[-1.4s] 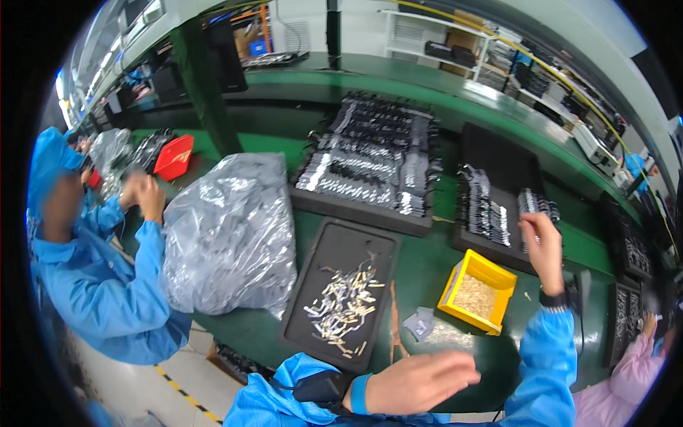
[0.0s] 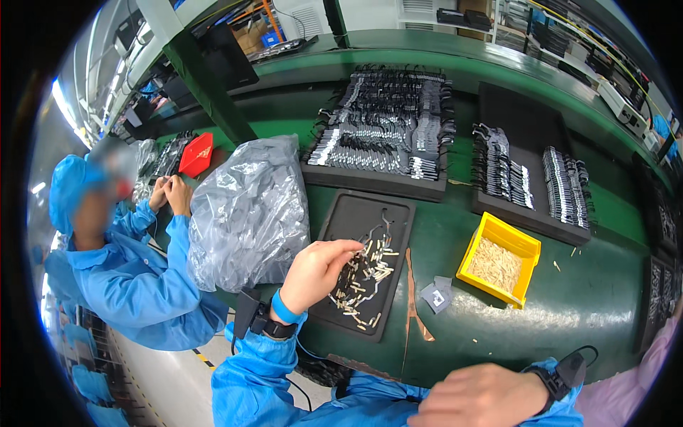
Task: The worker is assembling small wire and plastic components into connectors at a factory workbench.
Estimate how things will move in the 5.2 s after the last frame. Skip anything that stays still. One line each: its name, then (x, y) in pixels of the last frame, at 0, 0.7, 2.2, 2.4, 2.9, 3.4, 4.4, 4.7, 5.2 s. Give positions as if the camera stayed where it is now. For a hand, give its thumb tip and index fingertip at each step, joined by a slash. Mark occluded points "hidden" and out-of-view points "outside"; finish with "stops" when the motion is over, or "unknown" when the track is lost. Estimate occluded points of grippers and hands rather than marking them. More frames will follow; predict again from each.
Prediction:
thin black flex cable with white tabs: (353, 263) (362, 257) (485, 279) (480, 276) (463, 266) (472, 272) (468, 271) (467, 271) (466, 276)
left hand: (352, 257)/(360, 249) (339, 262)/(347, 261) (482, 286)/(492, 263) (469, 282)/(478, 263) (454, 270)/(458, 260) (465, 285)/(472, 276) (462, 276)/(466, 264) (462, 280)/(466, 266) (456, 287)/(466, 276)
right hand: outside/(428, 421) (375, 261)/(375, 261) (494, 284)/(498, 278) (490, 284)/(492, 265) (475, 278)/(481, 267) (485, 284)/(491, 276) (478, 279)/(483, 271) (477, 280)/(482, 274) (473, 288)/(475, 276)

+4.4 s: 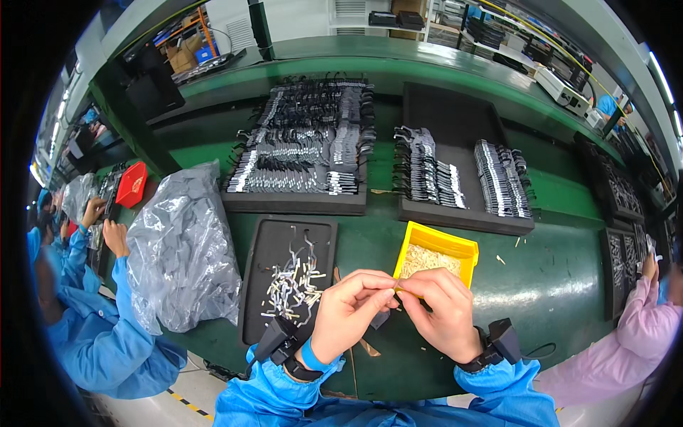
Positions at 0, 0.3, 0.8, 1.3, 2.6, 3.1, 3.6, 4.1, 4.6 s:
thin black flex cable with white tabs: (395, 286) (393, 286) (394, 291) (378, 276) (399, 301) (390, 276) (396, 275) (397, 276) (404, 289)
left hand: (389, 292)/(392, 279) (389, 296)/(392, 280) (385, 303)/(392, 292) (379, 289)/(374, 252) (390, 303)/(381, 292) (385, 291)/(388, 268) (385, 306)/(403, 280) (383, 305)/(403, 281) (389, 301)/(398, 282)
right hand: (408, 292)/(410, 285) (406, 292)/(409, 288) (404, 301)/(402, 290) (440, 271)/(440, 269) (408, 305)/(409, 297) (440, 276)/(439, 267) (408, 297)/(409, 285) (410, 296)/(410, 286) (427, 280)/(428, 280)

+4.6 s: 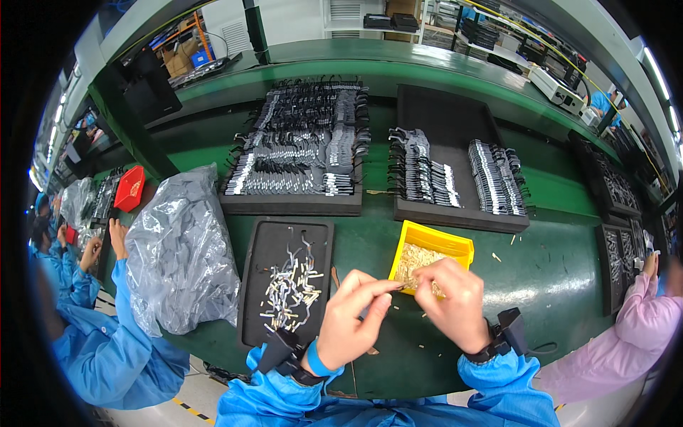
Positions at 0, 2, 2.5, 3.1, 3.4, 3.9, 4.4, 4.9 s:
thin black flex cable with white tabs: (401, 287) (399, 322) (426, 370) (433, 327) (435, 306) (412, 301) (400, 310) (393, 310)
flat gray plastic piece with tail: hidden hidden (378, 310) (388, 343) (384, 327) (368, 318) (367, 324) (358, 321)
left hand: (386, 299)/(395, 280) (395, 310)/(388, 284) (368, 320)/(376, 303) (411, 352)/(423, 328) (410, 328)/(410, 309) (394, 313)/(391, 302) (386, 317)/(382, 310) (381, 319)/(379, 314)
right hand: (423, 278)/(425, 277) (402, 338)/(402, 336) (425, 389)/(422, 386) (488, 369)/(486, 366) (426, 321)/(434, 316) (404, 311)/(409, 305) (401, 315)/(400, 301) (394, 317)/(394, 309)

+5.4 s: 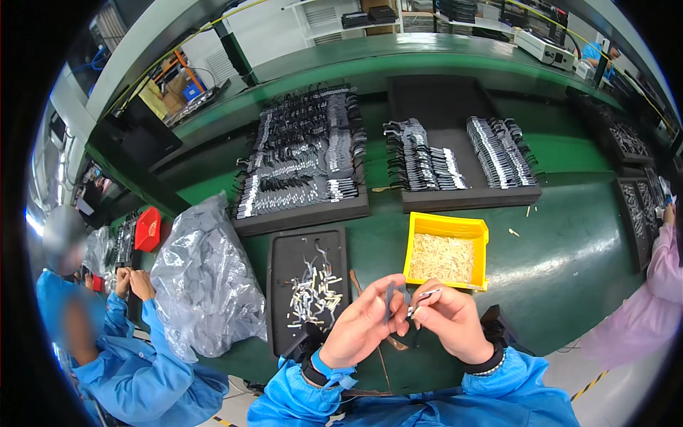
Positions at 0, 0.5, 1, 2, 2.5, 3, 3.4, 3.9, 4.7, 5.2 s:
left hand: (376, 296)/(401, 278) (394, 308)/(394, 291) (392, 304)/(394, 291) (390, 306)/(393, 293) (390, 307)/(394, 294) (390, 307)/(394, 295) stops
right hand: (417, 314)/(417, 311) (411, 317)/(407, 316) stops

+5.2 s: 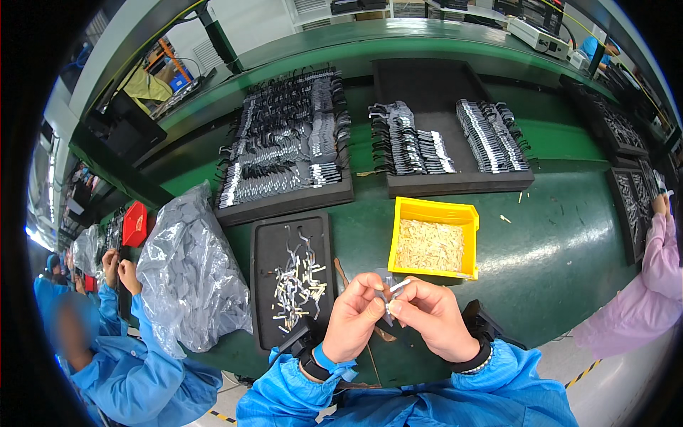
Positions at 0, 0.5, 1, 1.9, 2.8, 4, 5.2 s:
thin black flex cable with white tabs: (392, 296) (396, 292) (395, 291) (387, 286) (379, 316) (393, 304) (397, 306)
flat gray plastic piece with tail: (383, 300) (383, 301) (382, 301) (367, 299) (367, 324) (370, 318) (376, 318)
left hand: (381, 301)/(381, 287) (382, 304)/(379, 290) (382, 300)/(380, 287) (358, 283)/(363, 279) (380, 297)/(398, 297) (378, 305)/(387, 292) (387, 311)/(394, 290)
right hand: (393, 308)/(393, 312) (392, 309)/(397, 311) (391, 304)/(395, 308) (390, 307)/(384, 302) (391, 312)/(385, 303) (403, 303)/(401, 297) (403, 306)/(405, 301)

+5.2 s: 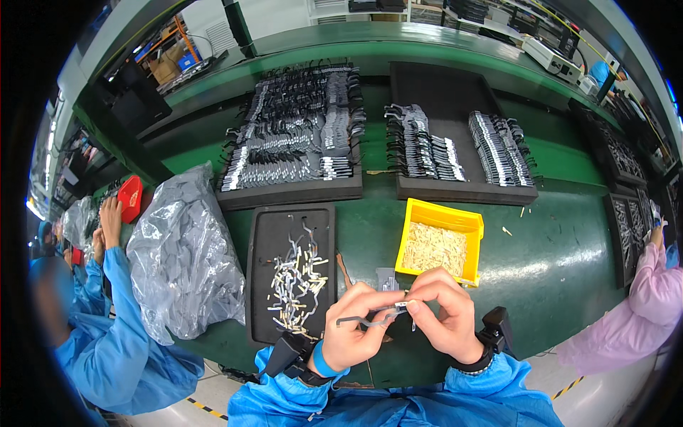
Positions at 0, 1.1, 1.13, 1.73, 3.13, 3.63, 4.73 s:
thin black flex cable with white tabs: (401, 306) (387, 294) (387, 293) (383, 295) (384, 305) stops
flat gray plastic piece with tail: (379, 317) (370, 306) (370, 304) (365, 299) (368, 309) (366, 311) (362, 305)
left hand: (390, 311)/(401, 290) (389, 299)/(392, 282) (388, 299)/(392, 282) (387, 299)/(391, 287) (389, 308)/(388, 302) (390, 310)/(389, 304) (382, 307)/(382, 301)
right hand: (407, 307)/(409, 302) (402, 301)/(408, 294) (402, 300)/(408, 293) (401, 302)/(407, 297) (401, 310)/(409, 306) (400, 312)/(408, 307) (388, 318)/(392, 308)

